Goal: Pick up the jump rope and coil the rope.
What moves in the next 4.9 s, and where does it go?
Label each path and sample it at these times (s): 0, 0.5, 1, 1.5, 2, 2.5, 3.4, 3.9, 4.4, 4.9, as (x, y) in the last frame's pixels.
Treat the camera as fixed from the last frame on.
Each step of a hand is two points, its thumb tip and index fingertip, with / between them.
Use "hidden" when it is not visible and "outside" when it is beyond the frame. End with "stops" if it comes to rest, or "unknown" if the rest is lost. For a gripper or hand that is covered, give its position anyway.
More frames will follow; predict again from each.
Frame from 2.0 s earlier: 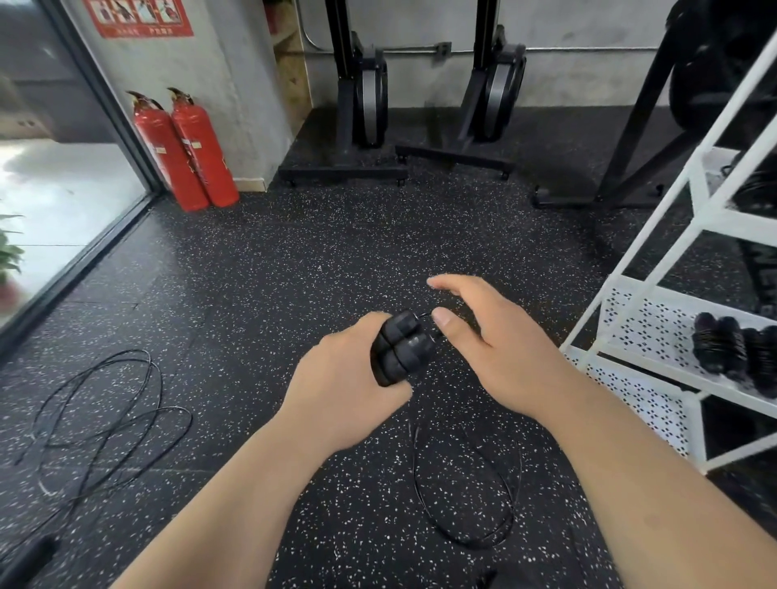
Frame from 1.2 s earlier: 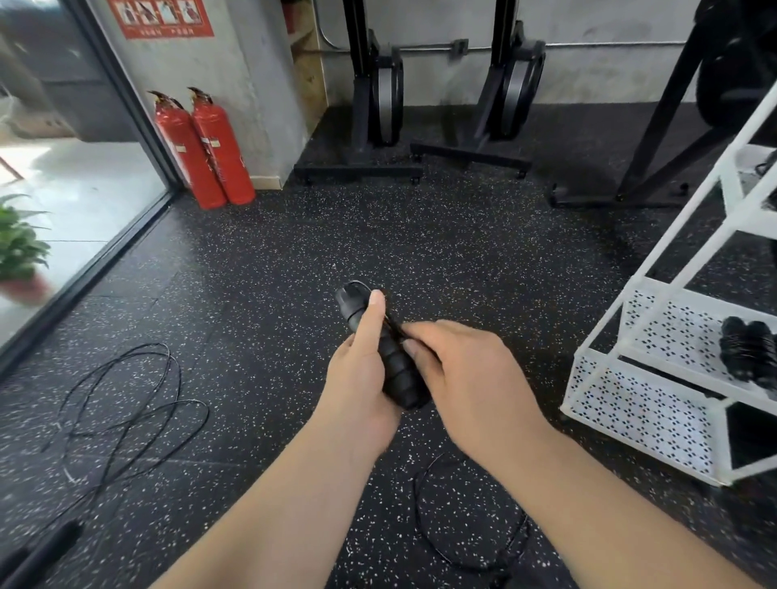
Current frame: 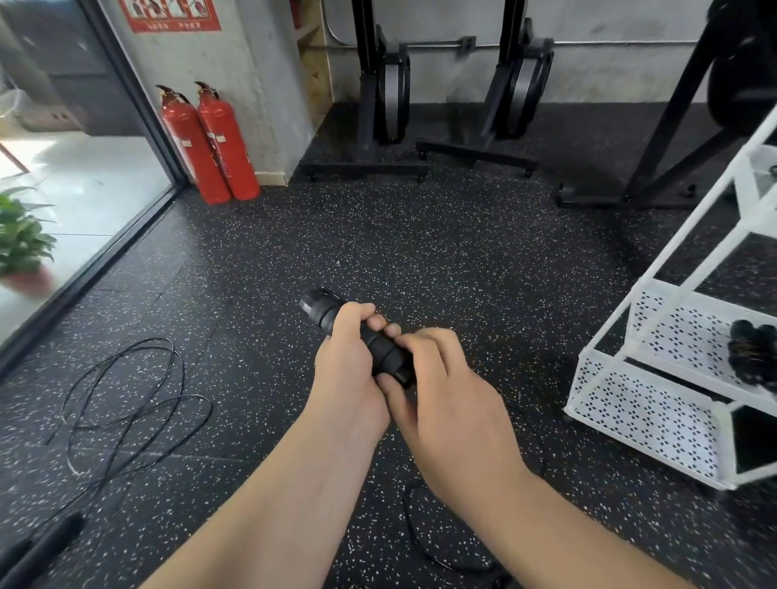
black jump rope: (369, 341) (396, 326) (455, 369) (455, 375) (438, 363) (354, 347) (465, 441) (398, 347) (408, 412) (467, 446)
left hand: (387, 308)/(375, 322) (382, 272)/(403, 300) (439, 403)/(434, 320) (470, 392)/(432, 355) (422, 376)/(408, 356) (348, 364)/(332, 354) (460, 447)/(455, 405) (395, 364)/(375, 345) (387, 427)/(382, 406) (459, 454)/(462, 409)
right hand: (385, 376)/(397, 344) (421, 336)/(416, 338) (464, 352)/(469, 379) (461, 334)/(459, 380) (457, 306)/(443, 367) (431, 374)/(420, 363) (464, 380)/(477, 386) (420, 374)/(417, 409) (409, 389)/(423, 388) (465, 399)/(477, 404)

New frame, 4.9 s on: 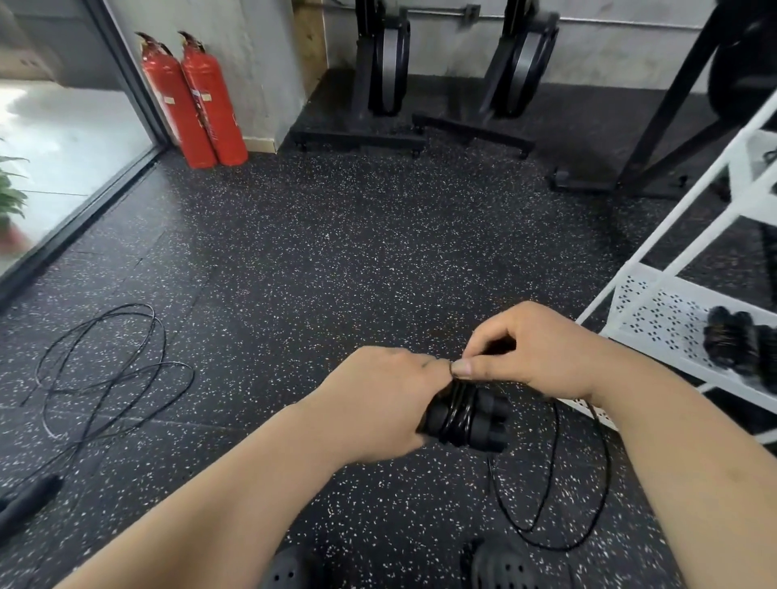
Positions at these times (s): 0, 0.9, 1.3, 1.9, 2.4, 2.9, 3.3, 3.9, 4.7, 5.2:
black jump rope: (449, 413) (363, 336) (435, 410) (442, 354) (419, 333) (376, 330) (405, 373) (443, 409) (420, 297) (385, 324)
left hand: (441, 421)/(447, 378) (354, 352)/(335, 337) (421, 420)/(420, 391) (444, 387)/(438, 356) (417, 371)/(403, 351) (380, 353)/(355, 329) (407, 397)/(395, 363) (443, 441)/(428, 395) (425, 335)/(405, 283) (390, 356)/(366, 314)
right hand: (451, 366)/(462, 372) (393, 374)/(398, 379) (424, 367)/(451, 369) (464, 345)/(462, 354) (444, 346)/(434, 346) (410, 352)/(419, 356) (417, 354)/(417, 351) (452, 382)/(452, 371) (439, 321)/(437, 335) (409, 349)/(421, 339)

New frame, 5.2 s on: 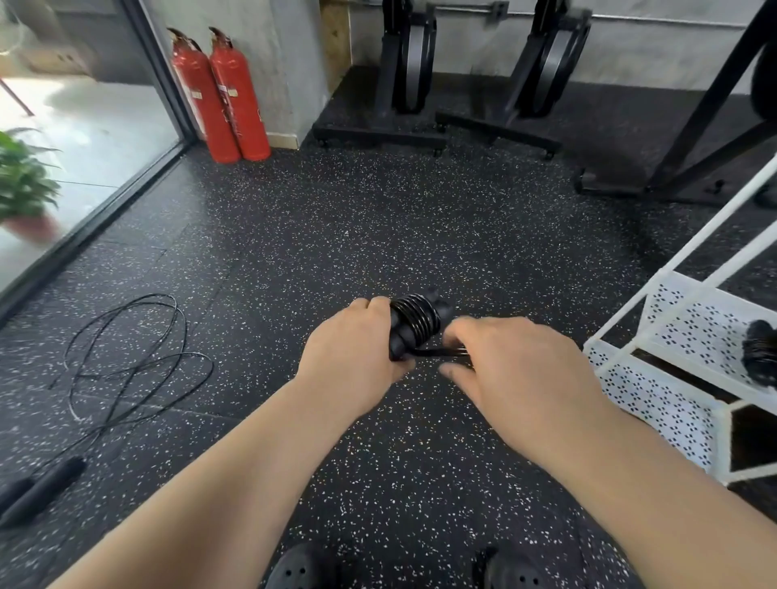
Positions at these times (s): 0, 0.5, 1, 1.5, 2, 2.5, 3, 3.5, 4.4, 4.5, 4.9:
black jump rope: (410, 325) (457, 403) (493, 421) (485, 320) (409, 296) (417, 307) (430, 369) (496, 446) (543, 390) (537, 365) (445, 301)
left hand: (413, 358)/(390, 314) (448, 424)/(452, 374) (463, 436)/(510, 320) (487, 366)/(474, 295) (421, 334)/(399, 302) (411, 343)/(391, 295) (437, 399)/(419, 361) (471, 483)/(504, 344) (516, 437)/(540, 296) (520, 423)/(525, 299) (450, 336)/(441, 288)
right hand: (436, 353)/(448, 343) (458, 371)/(468, 361) (488, 385)/(489, 374) (494, 333)/(482, 347) (451, 329)/(461, 347) (451, 335)/(465, 348) (442, 365)/(449, 356) (481, 403)/(498, 402) (509, 330)/(503, 355) (498, 316)/(493, 350) (464, 339)/(463, 351)

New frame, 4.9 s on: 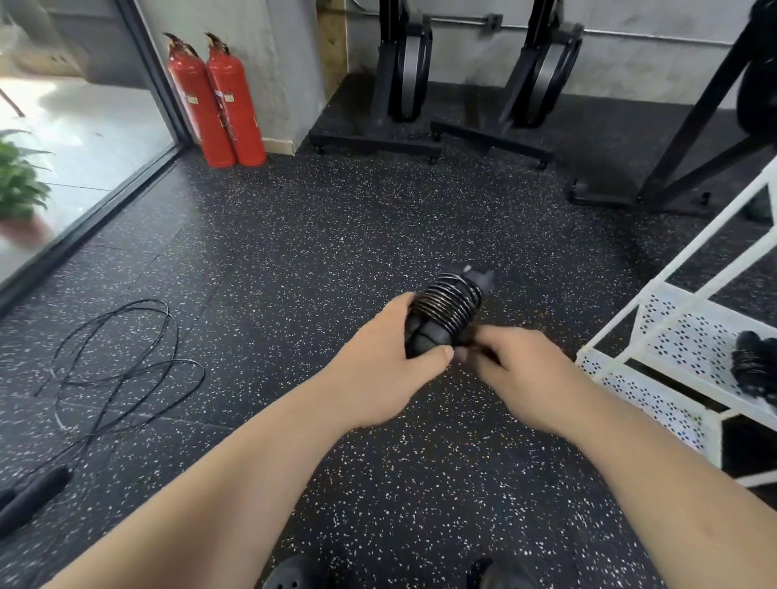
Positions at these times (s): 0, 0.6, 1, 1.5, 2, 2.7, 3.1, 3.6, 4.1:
black jump rope: (442, 312) (418, 329) (443, 379) (475, 404) (458, 419) (441, 331) (410, 338) (405, 330) (410, 333)
left hand: (447, 347)/(438, 299) (449, 368)/(407, 342) (446, 413)/(456, 335) (473, 426)/(475, 384) (450, 443)/(458, 402) (418, 279)/(428, 295) (399, 263)/(416, 297) (407, 253)/(417, 289) (392, 259)/(429, 301)
right hand: (461, 350)/(460, 363) (452, 374)/(468, 384) (451, 380)/(472, 386) (464, 376)/(487, 379) (461, 400)/(465, 387) (467, 296)/(467, 293) (453, 306)/(450, 303) (468, 308)/(465, 310) (440, 316)/(441, 312)

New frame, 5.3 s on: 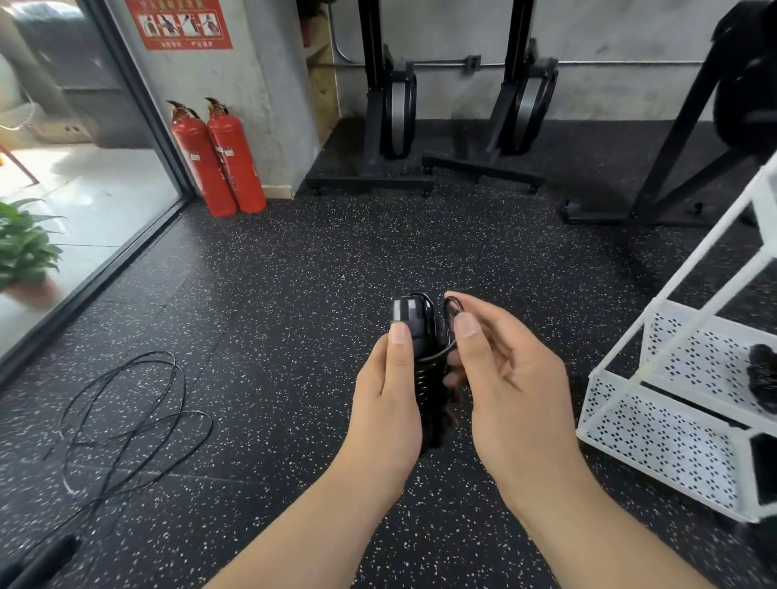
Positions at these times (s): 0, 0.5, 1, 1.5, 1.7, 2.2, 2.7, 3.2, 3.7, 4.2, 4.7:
left hand: (400, 325)/(441, 334) (395, 325)/(422, 332) (403, 331)/(417, 343) (419, 339)/(427, 353) (418, 342)/(426, 358) (406, 332)/(419, 349) (421, 335)/(436, 350) (411, 326)/(433, 343) (413, 330)/(442, 353) (410, 334)/(447, 341) (422, 340)/(432, 358)
right hand: (467, 322)/(451, 297) (435, 348)/(428, 332) (434, 352)/(430, 349) (441, 350)/(436, 340) (445, 346)/(436, 342) (434, 356)/(435, 342) (438, 356)/(450, 350) (434, 347)/(447, 335) (431, 348)/(447, 351) (440, 341)/(457, 320) (453, 347)/(457, 343)

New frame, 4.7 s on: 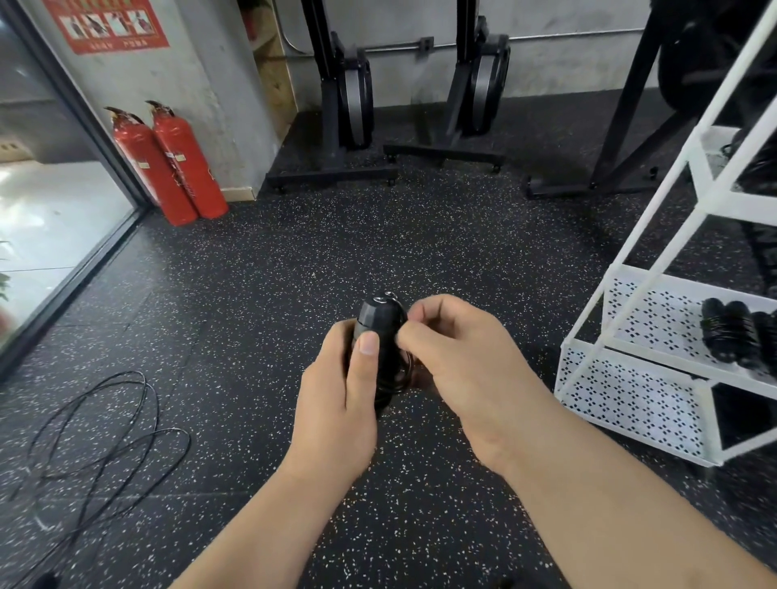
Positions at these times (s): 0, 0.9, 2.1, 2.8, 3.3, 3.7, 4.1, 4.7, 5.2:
black jump rope: (385, 357) (389, 347) (399, 348) (382, 370) (390, 373) (392, 379) (386, 377) (377, 369) (352, 365)
left hand: (364, 332)/(382, 349) (375, 341)/(376, 324) (380, 331)/(388, 325) (357, 323)/(395, 333) (369, 335)/(405, 343) (360, 321)/(410, 348) (352, 316)/(422, 352) (348, 307)/(424, 336) (337, 306)/(375, 347)
right hand: (399, 336)/(402, 331) (405, 321)/(417, 318) (408, 319)/(425, 315) (396, 325)/(392, 311) (401, 320)/(412, 292) (396, 310)/(406, 312) (414, 329)/(410, 320) (431, 327)/(418, 309) (373, 351)/(359, 342)

